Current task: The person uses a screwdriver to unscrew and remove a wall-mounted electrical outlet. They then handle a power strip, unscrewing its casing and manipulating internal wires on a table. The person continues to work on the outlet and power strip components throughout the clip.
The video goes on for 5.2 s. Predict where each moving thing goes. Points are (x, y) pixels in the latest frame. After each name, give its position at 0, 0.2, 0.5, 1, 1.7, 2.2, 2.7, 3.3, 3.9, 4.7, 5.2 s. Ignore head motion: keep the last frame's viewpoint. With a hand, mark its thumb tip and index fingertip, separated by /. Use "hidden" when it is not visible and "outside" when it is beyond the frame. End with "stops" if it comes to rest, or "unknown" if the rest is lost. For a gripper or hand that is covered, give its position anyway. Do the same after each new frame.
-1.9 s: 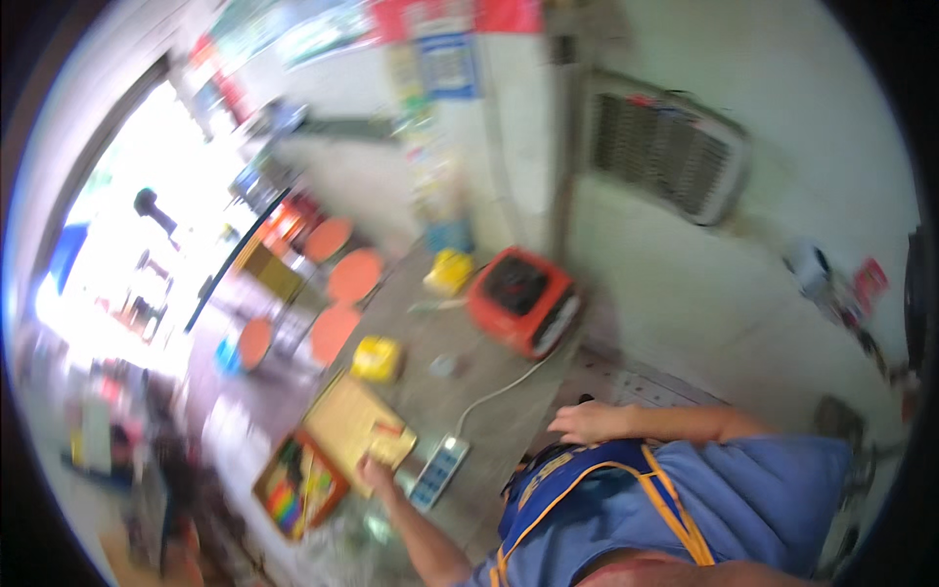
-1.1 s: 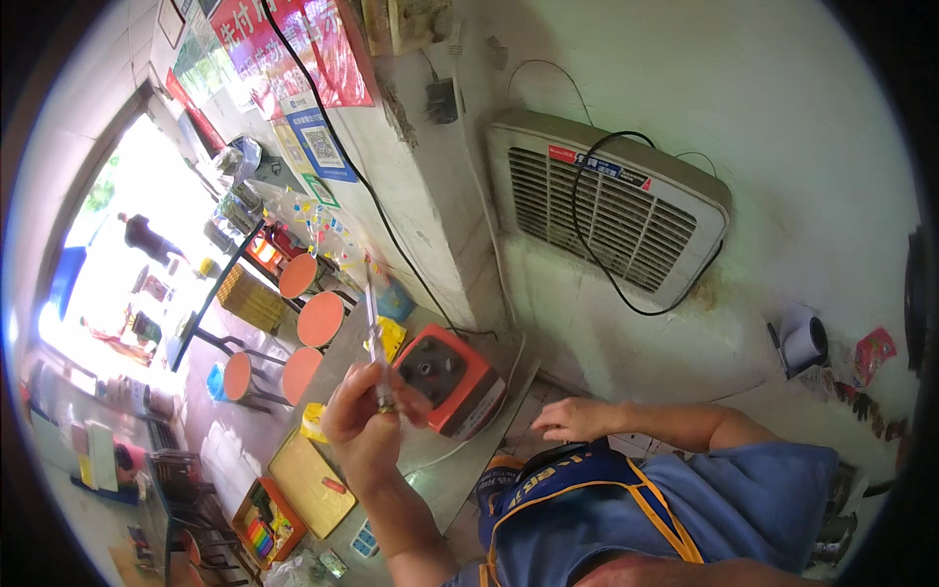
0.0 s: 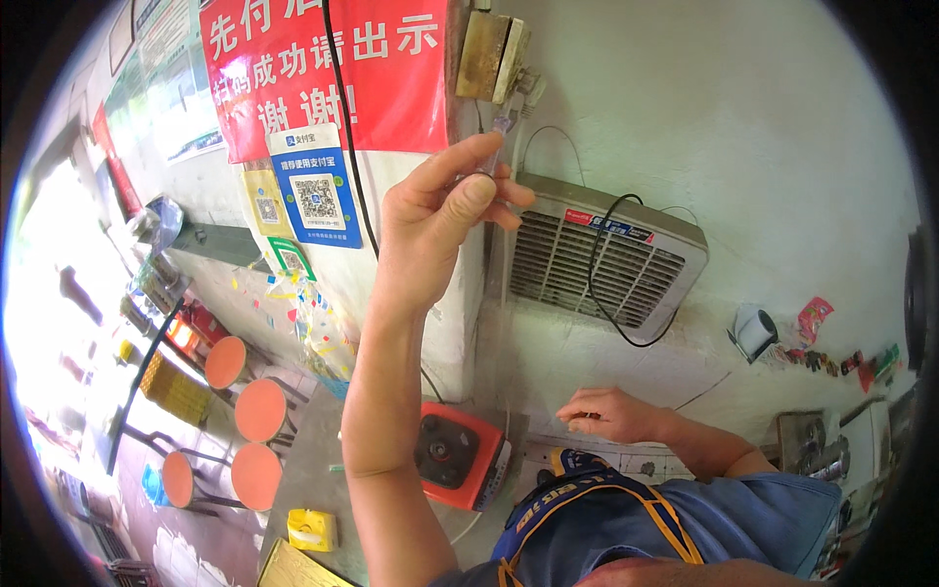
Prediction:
clear-handled tester screwdriver: (500, 132) (505, 124) (499, 123) (489, 128) (490, 126) (501, 128) (497, 159) (514, 190) (588, 251) (588, 73) (537, 71)
left hand: (490, 177)/(496, 139) (487, 169)/(493, 133) (480, 167)/(490, 134) (455, 165)/(458, 136) (448, 175)/(453, 138) (480, 173)/(478, 136) (483, 212)/(480, 180) (512, 254)/(503, 217) (591, 329)/(575, 294) (599, 257)/(589, 241) (526, 335)/(515, 325)
right hand: (573, 427)/(561, 417) (569, 437)/(556, 428) (564, 441)/(551, 434) (561, 452)/(549, 445) (566, 458)/(553, 451) (562, 459)/(549, 452) (567, 461)/(555, 454) (582, 432)/(569, 419) (592, 333)/(583, 317) (598, 85)/(585, 82) (562, 59)/(545, 80)

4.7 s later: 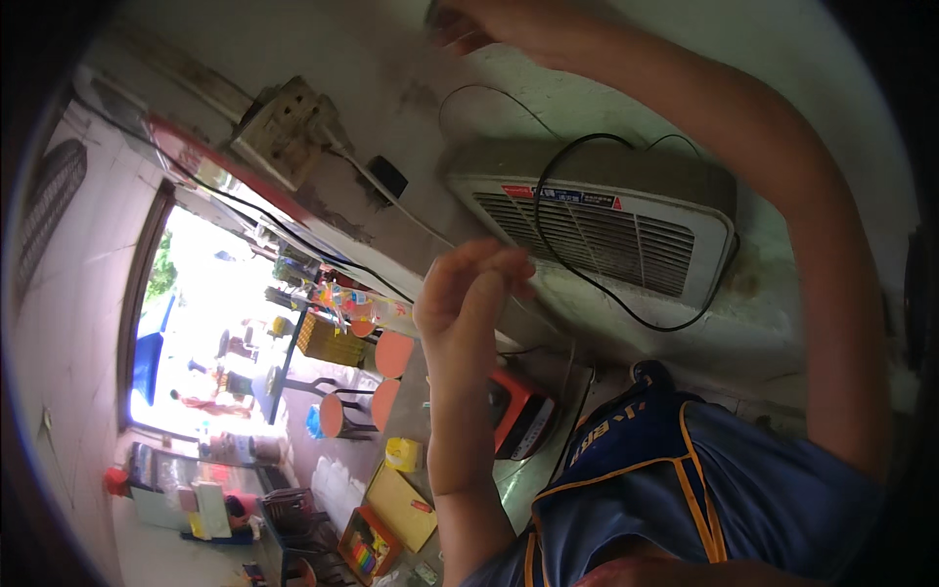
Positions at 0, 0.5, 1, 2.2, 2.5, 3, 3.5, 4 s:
clear-handled tester screwdriver: (431, 15) (359, 77) (399, 25) (362, 48) (364, 47) (356, 55) stops
left hand: (488, 270)/(490, 242) (472, 333)/(474, 318) (474, 337)/(474, 327) (501, 365)/(505, 355) (507, 366)/(513, 356) (504, 370)/(508, 361) stops
right hand: (449, 22)/(446, 22) (385, 31)/(392, 62) outside/(428, 20) outside/(396, 41) outside/(401, 43) (382, 2)/(388, 47) outside/(398, 40) (386, 6)/(402, 51)

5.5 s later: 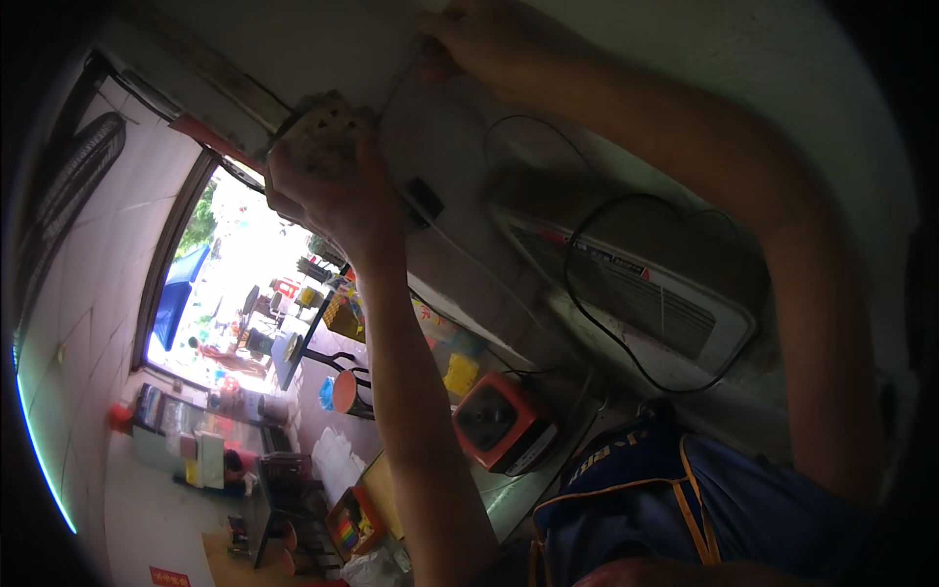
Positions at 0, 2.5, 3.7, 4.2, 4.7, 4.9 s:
left hand: (367, 142)/(274, 147) (300, 491)/(295, 483) (369, 447)/(366, 440) (379, 437)/(376, 427) (403, 386)/(392, 371) (395, 332)/(377, 303)

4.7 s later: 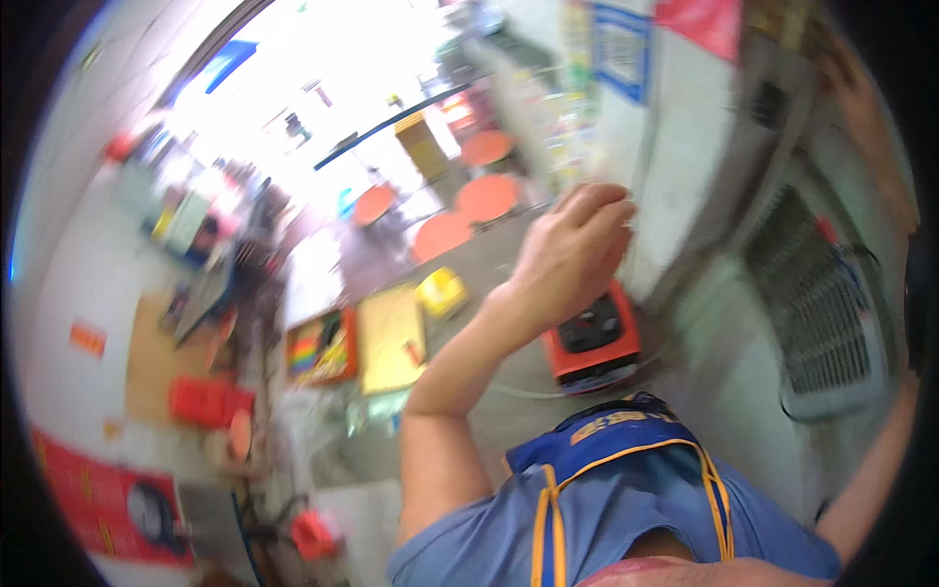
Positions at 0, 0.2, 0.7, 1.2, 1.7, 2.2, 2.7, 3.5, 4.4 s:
clear-handled tester screwdriver: hidden hidden (810, 46) (818, 53) (825, 58) (827, 63) (830, 69) (744, 131) (747, 42)
white plug with cord: hidden (792, 36) (792, 41) (799, 46) (803, 46) (804, 49) (806, 50) (759, 19) (807, 52)
left hand: (613, 241)/(626, 216) (676, 182)/(703, 143) (750, 92)/(761, 62) (746, 87)/(765, 60) (749, 83)/(767, 64) (750, 85)/(754, 70) (747, 90)/(753, 70) (778, 227)/(783, 172) (732, 61)/(713, 35)
right hand: (815, 57)/(799, 16) (796, 44)/(788, 22) (796, 49)/(787, 17) (799, 51)/(791, 22) (804, 49)/(795, 20) (806, 51)/(795, 21) (806, 58)/(796, 24) (725, 223)/(707, 143) (810, 75)/(815, 49)

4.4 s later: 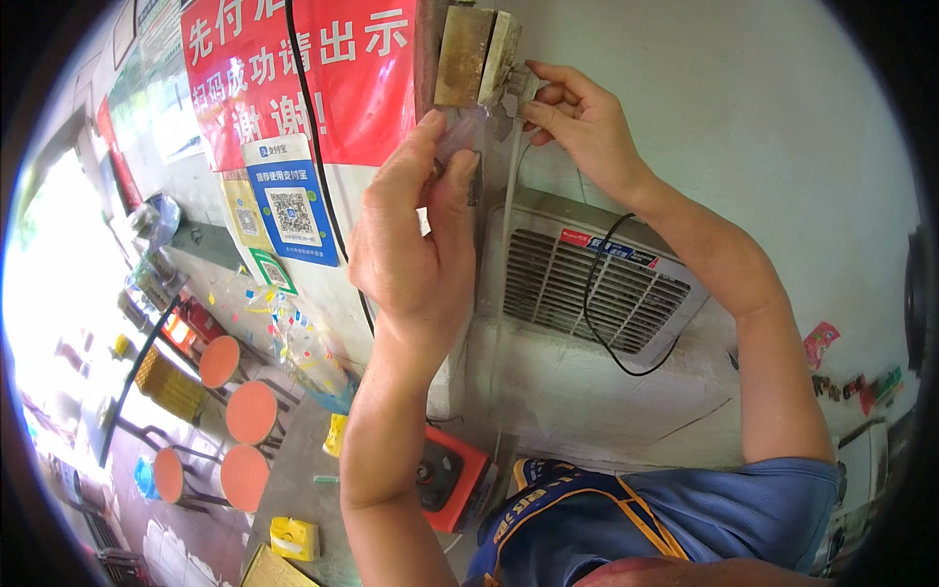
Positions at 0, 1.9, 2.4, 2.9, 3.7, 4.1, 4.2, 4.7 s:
clear-handled tester screwdriver: (467, 126) hidden hidden hidden (603, 193) (580, 87) (568, 81) (566, 80)

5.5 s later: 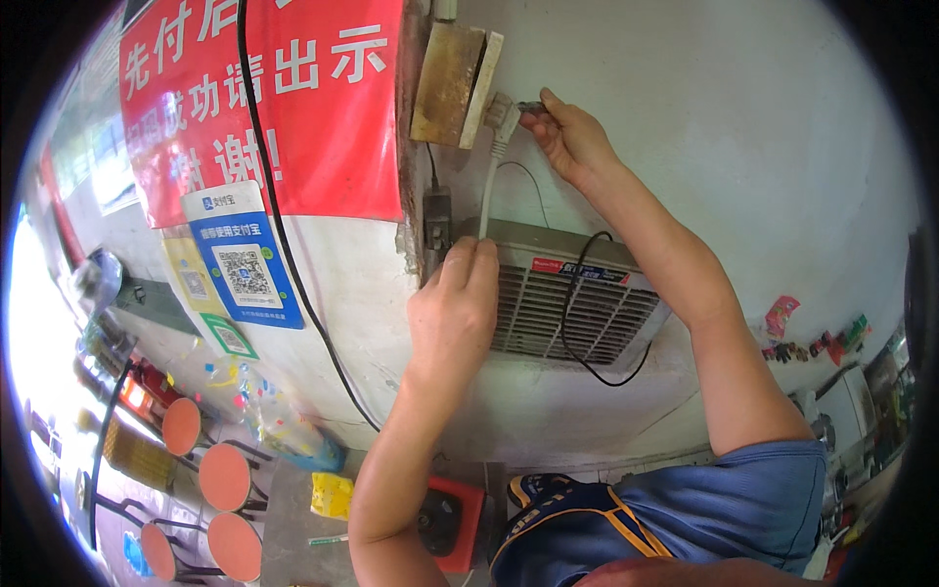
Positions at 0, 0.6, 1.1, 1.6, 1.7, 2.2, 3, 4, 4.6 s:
clear-handled tester screwdriver: (525, 107) (523, 105) (515, 102) (518, 103) (517, 102) (515, 103) (571, 65) (527, 74) (529, 74)
right hand: (545, 91)/(534, 106) (545, 89)/(534, 107) (544, 84)/(530, 101) (542, 86)/(528, 103) (541, 86)/(528, 103) (537, 88)/(532, 103) (629, 39)/(659, 18) (543, 57)/(568, 18) (531, 57)/(561, 16)

